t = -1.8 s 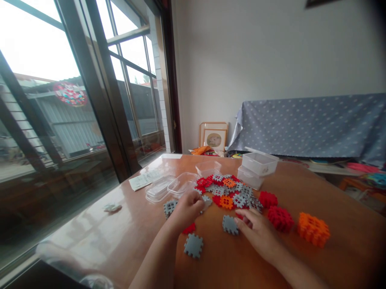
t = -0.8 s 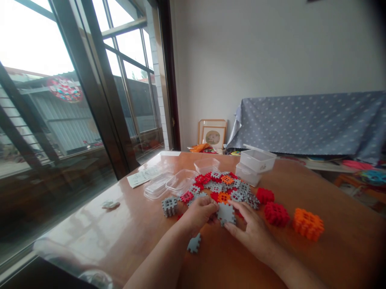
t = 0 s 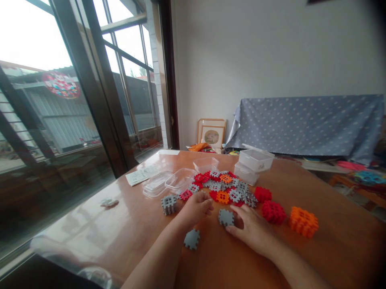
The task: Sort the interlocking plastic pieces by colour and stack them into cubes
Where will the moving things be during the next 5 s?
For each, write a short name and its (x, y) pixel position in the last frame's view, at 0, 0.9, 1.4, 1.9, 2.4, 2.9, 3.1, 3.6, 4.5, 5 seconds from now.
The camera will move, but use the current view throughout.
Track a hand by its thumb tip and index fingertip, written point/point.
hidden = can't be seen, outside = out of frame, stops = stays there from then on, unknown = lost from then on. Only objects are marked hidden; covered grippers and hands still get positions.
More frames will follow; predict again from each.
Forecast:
grey solid interlocking piece: (192, 238) (192, 238) (192, 238) (190, 239) (215, 222) (226, 214) (225, 215) (228, 217) stops
grey solid interlocking piece: hidden hidden hidden hidden hidden hidden hidden (202, 196) (208, 199) (210, 193)
left hand: (215, 201)/(212, 204) (215, 207)/(213, 205) (210, 197)/(208, 197) (208, 197)/(207, 197) (208, 197)/(208, 197) (212, 207)/(213, 205) (208, 200)/(209, 198) (198, 199)/(200, 193) (206, 205)/(210, 195) (211, 198)/(210, 183)
right hand: (230, 226)/(230, 208) (235, 222)/(240, 221) (211, 246)/(210, 235) (194, 247)/(194, 234) (219, 230)/(221, 221) (230, 221)/(230, 214) (230, 221)/(230, 212) (235, 208)/(234, 203) stops

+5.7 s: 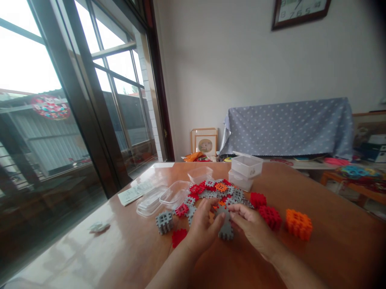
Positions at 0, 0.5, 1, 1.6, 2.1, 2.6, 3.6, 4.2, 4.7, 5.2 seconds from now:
grey solid interlocking piece: (223, 213) (224, 218) (225, 224) (225, 228) (225, 228) (225, 228) hidden hidden hidden hidden
grey solid interlocking piece: (192, 214) (192, 214) (192, 214) (198, 222) (199, 223) (218, 217) (225, 217) (225, 225) stops
grey solid interlocking piece: hidden hidden hidden hidden hidden (189, 211) (189, 211) (189, 211) (195, 214) (201, 217)
left hand: (223, 216)/(220, 203) (222, 212)/(217, 212) (205, 202)/(201, 204) (195, 219)/(197, 215) (200, 229)/(202, 215) (222, 227)/(222, 207) (213, 209)/(212, 206) (182, 197)/(181, 194) (198, 217)/(199, 219) (202, 223)/(201, 216)
right hand: (231, 213)/(226, 210) (228, 229)/(224, 209) (229, 233)/(226, 216) (229, 228)/(226, 213) (232, 218)/(229, 211) (228, 219)/(224, 206) (229, 227)/(226, 209) (229, 235)/(227, 213) (230, 225)/(228, 211) (232, 218)/(230, 208)

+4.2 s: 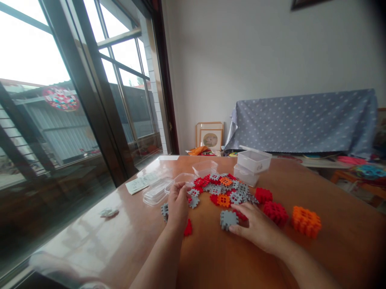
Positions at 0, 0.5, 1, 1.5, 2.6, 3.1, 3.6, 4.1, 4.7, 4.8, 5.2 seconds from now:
grey solid interlocking piece: (194, 202) (199, 205) (205, 208) hidden (228, 211) (230, 216) stops
left hand: (187, 188)/(186, 185) (202, 209)/(203, 211) (206, 214)/(205, 208) (205, 211)/(204, 210) (217, 197)/(218, 204) (220, 207)/(218, 208) (223, 231)/(225, 207) (224, 232)/(226, 213) stops
right hand: (233, 227)/(231, 206) (234, 217)/(232, 204) (237, 211)/(235, 202) (236, 210)/(233, 202) (234, 219)/(231, 204) (235, 225)/(233, 208) (238, 232)/(241, 229) (238, 229)/(240, 228) stops

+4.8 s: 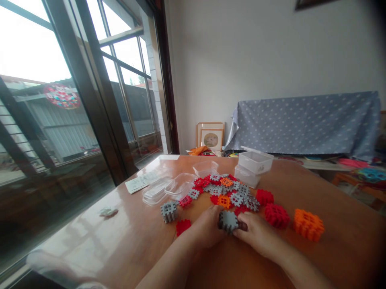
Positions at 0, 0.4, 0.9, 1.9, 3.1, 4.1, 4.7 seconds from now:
grey solid interlocking piece: hidden hidden hidden hidden hidden (232, 197) (227, 215)
left hand: (225, 233)/(226, 218) (226, 235)/(225, 215) (215, 226)/(217, 218) (205, 213)/(210, 211) (208, 194)/(209, 194) (228, 196)/(224, 199) (221, 201)/(216, 202)
right hand: (237, 232)/(242, 233) (237, 232)/(241, 232) (244, 226)/(241, 229) (244, 223)/(242, 226) (242, 225)/(239, 224) (238, 210)/(241, 192) (235, 225)/(232, 209)

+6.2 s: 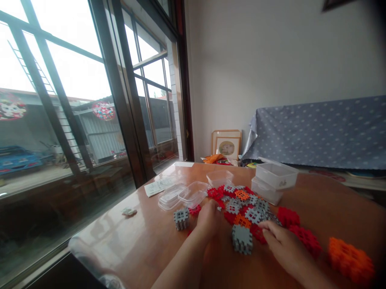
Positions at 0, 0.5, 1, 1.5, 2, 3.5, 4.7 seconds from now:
grey lattice interlocking piece: (214, 207) (219, 210) (222, 210) (226, 210) stops
clear plastic container: (194, 194) (194, 194) (194, 194) (193, 194) (193, 195) (200, 182) (277, 154)
right hand: (264, 231)/(257, 229) (260, 230)/(257, 233) (259, 229)/(256, 234) (259, 231)/(256, 233) (258, 231)/(256, 235) stops

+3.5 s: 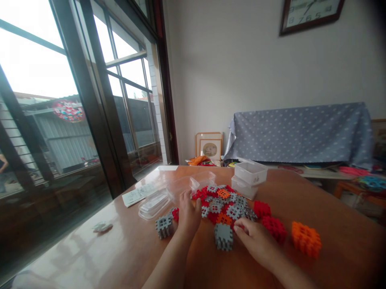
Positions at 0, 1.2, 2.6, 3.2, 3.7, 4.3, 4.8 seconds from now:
clear plastic container: (183, 186) (250, 155) (249, 162) stops
left hand: (197, 200)/(193, 191) (249, 157)/(246, 151) (222, 195)/(221, 195) (201, 211)/(205, 208) (207, 214)/(210, 211) (227, 256)/(223, 231) (224, 254)/(219, 233)
right hand: (237, 227)/(235, 232) (236, 225)/(234, 229) (236, 227)/(235, 232) (244, 221)/(239, 221) (237, 222)/(237, 230) (233, 222)/(231, 233) (236, 229)/(234, 232)

